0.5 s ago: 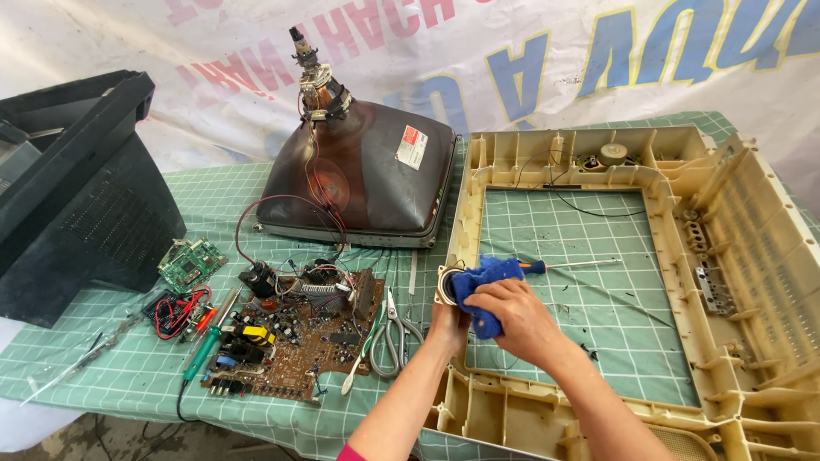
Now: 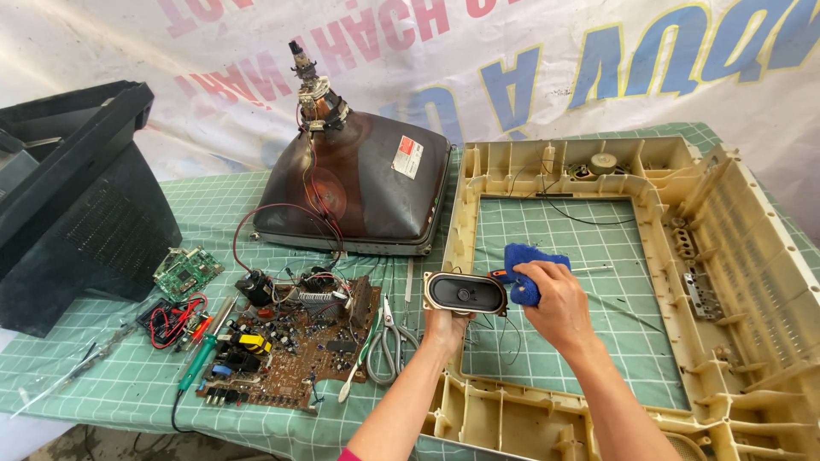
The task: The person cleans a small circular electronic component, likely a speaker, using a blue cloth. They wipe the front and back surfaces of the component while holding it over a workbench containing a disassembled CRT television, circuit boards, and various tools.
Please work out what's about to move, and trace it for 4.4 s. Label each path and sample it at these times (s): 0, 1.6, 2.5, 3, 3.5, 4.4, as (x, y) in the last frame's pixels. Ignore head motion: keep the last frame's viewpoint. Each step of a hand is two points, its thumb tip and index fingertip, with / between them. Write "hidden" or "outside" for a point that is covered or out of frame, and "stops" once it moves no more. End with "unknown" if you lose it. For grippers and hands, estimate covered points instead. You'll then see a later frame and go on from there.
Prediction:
small oval speaker: (465, 293) (528, 292) (533, 340) stops
blue cloth: (532, 269) (590, 246) (587, 255) (577, 257) (573, 259) (533, 303)
left hand: (451, 281)/(458, 284) (536, 273)/(521, 282) unknown
right hand: (526, 298)/(513, 272) (583, 261)/(594, 237) (584, 265)/(589, 236) (576, 262)/(579, 240) (572, 268)/(575, 242) (536, 300)/(525, 277)

